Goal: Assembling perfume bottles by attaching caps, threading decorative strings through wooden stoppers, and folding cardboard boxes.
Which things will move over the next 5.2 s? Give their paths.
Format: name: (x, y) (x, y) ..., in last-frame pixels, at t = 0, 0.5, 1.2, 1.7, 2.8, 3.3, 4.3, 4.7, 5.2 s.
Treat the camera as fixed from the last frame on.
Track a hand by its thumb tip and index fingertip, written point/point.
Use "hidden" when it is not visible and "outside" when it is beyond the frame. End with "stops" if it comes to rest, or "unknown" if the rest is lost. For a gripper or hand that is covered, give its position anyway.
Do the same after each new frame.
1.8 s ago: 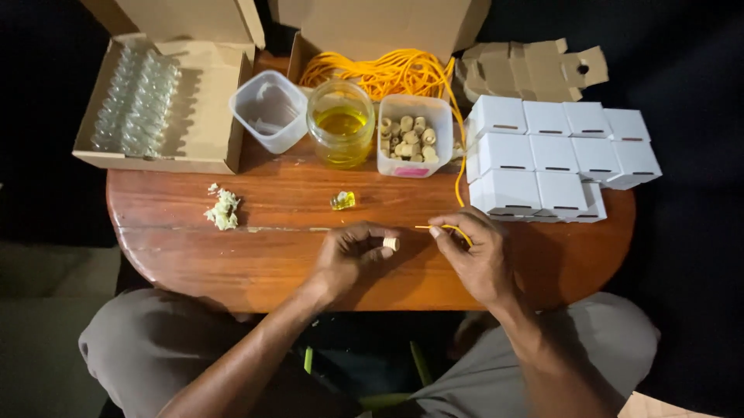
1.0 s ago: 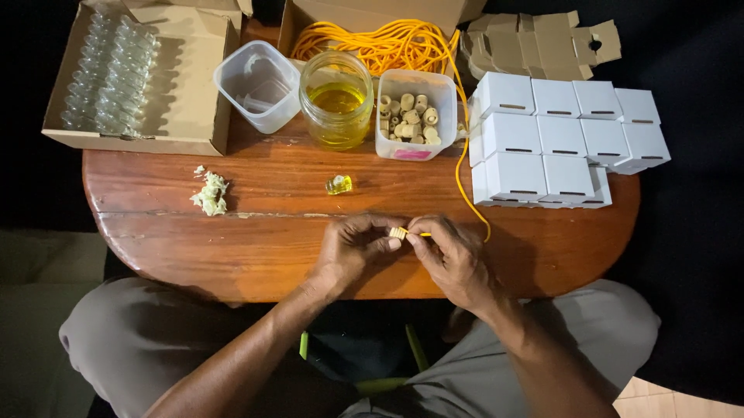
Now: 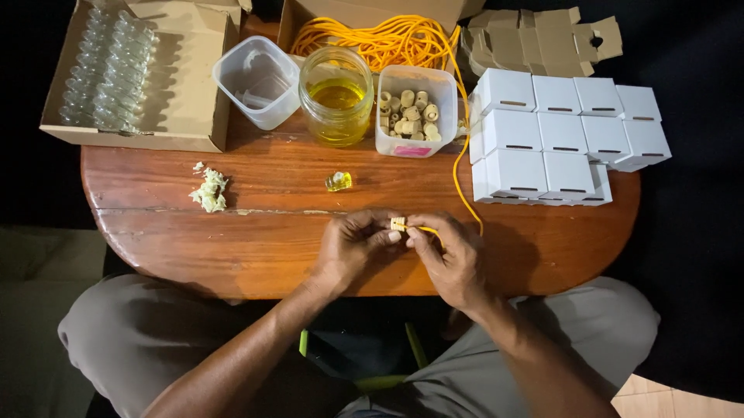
length of orange cord: (477, 221) (485, 220) (489, 221) (482, 222) (470, 214) (466, 210) (462, 206) (463, 211) (454, 206)
left hand: (408, 234)/(406, 218) (407, 233)/(403, 219) (405, 236)/(405, 226) (405, 235)/(409, 226) (420, 239)/(410, 222) (419, 242)/(409, 222) (403, 233)/(392, 211) (409, 232)/(398, 217) (402, 223)/(403, 221)

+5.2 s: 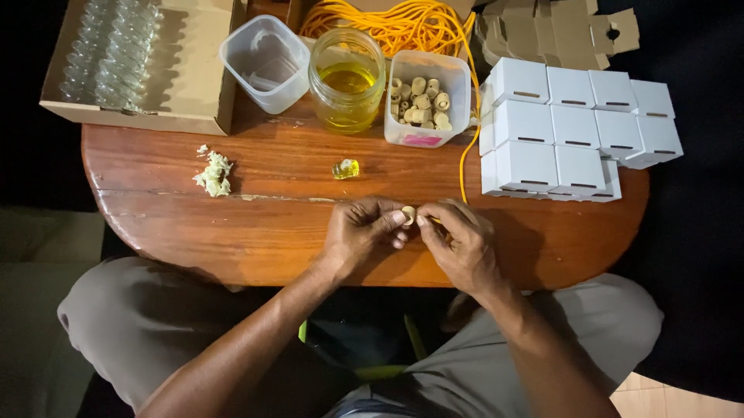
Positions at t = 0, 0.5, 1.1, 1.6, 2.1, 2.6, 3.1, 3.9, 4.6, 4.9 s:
length of orange cord: (464, 197) (459, 192) (459, 194) (459, 199) (460, 204) (459, 204) (459, 207) (444, 203) (444, 194) (440, 190)
left hand: (409, 213)/(409, 212) (400, 210)/(408, 216) (402, 213)/(411, 213) (403, 214)/(408, 216) (406, 216)/(410, 219) (405, 216)/(409, 219) (408, 220)/(407, 221) (414, 227)/(411, 213) (406, 216)/(411, 195) (394, 217)/(402, 211)
right hand: (420, 215)/(418, 212) (422, 215)/(421, 214) (424, 216)/(422, 218) (422, 217)/(419, 224) (424, 220)/(421, 227) (425, 221)/(421, 230) (424, 222)/(424, 232) (413, 222)/(409, 211) (413, 222)/(414, 209) (410, 216)/(407, 206)

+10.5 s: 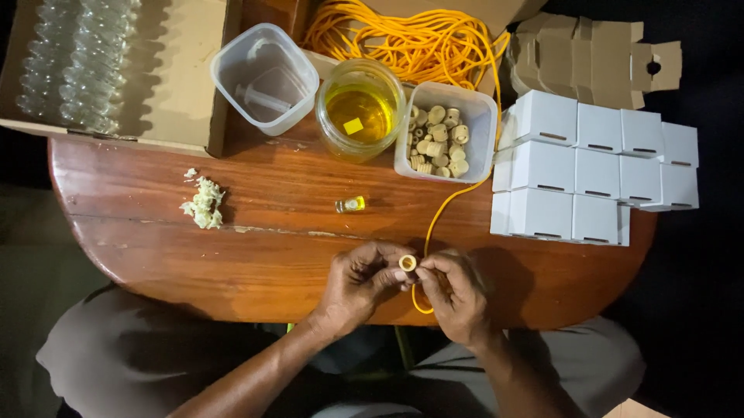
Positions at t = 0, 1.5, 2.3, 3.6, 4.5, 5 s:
small wooden bottle cap: (408, 264) (411, 270) (398, 257) (405, 264) (417, 298) (415, 296)
length of orange cord: (427, 242) (431, 242) (436, 262) (429, 270) (428, 263) (430, 262)
left hand: (407, 272)/(409, 263) (412, 275)/(421, 267) (406, 272)/(399, 245) (410, 275)/(406, 255) (420, 307)/(418, 291) (418, 306)/(417, 289)
right hand: (423, 272)/(424, 264) (418, 289)/(420, 279) (445, 278)/(443, 275) (433, 288)/(432, 288) (429, 310)/(433, 294) (431, 311)/(430, 295)

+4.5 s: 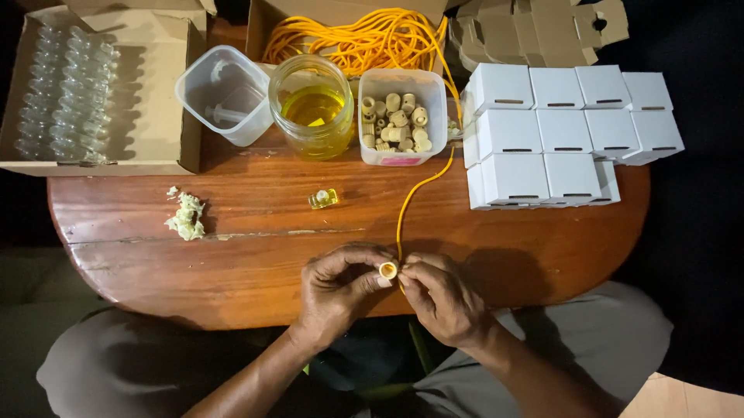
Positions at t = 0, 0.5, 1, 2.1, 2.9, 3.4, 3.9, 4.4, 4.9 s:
small wooden bottle cap: (388, 271) (386, 270) (387, 270) (390, 266) (393, 268) (400, 255) (392, 243) (391, 272) (399, 311)
length of orange cord: (399, 238) (399, 236) (399, 236) (398, 238) (400, 241) (385, 262) (407, 223) (393, 251) (408, 287)
left hand: (392, 279)/(388, 264) (391, 278)/(388, 262) (391, 276)/(391, 263) (390, 278)/(385, 261) (385, 262)/(383, 262) (289, 270)/(296, 268) (291, 259)/(295, 253) (397, 286)/(387, 264) (408, 316)/(406, 295)
right hand: (406, 284)/(408, 268) (408, 285)/(405, 270) (407, 283)/(407, 270) (399, 272)/(403, 255) (396, 272)/(390, 259) (407, 266)/(397, 254) (396, 246)/(389, 243) (401, 265)/(398, 281) (408, 281)/(395, 245)

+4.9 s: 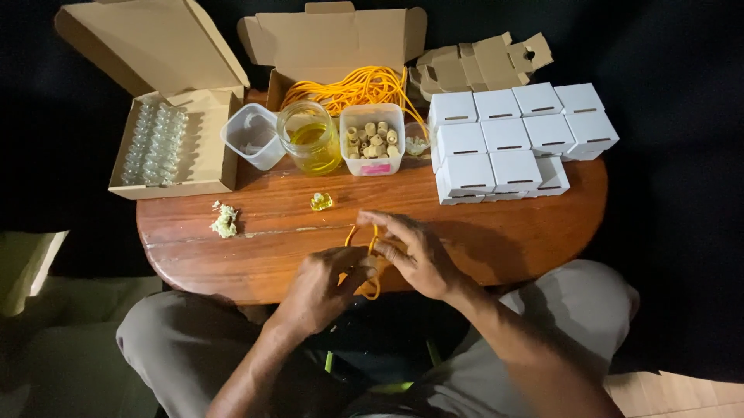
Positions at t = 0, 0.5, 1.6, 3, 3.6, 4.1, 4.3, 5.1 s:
small wooden bottle cap: (367, 266) (343, 251) (298, 235) (291, 249) (296, 241) (310, 209) (355, 227) (337, 215)
length of orange cord: (372, 246) (362, 246) (359, 237) (350, 258) (352, 247) (341, 198) (359, 193) (344, 206)
left hand: (374, 268)/(374, 255) (346, 257)/(347, 247) (304, 235)/(305, 239) (290, 251)/(292, 254) (299, 241)/(300, 237) (313, 213)/(314, 207) (350, 231)/(356, 224) (346, 219)/(347, 213)
right hand: (371, 240)/(360, 215) (380, 233)/(385, 254) (384, 237)/(383, 257) (383, 248)/(378, 261) (387, 232)/(389, 247) (436, 192)/(448, 178) (346, 240)/(334, 201) (338, 225)/(316, 199)

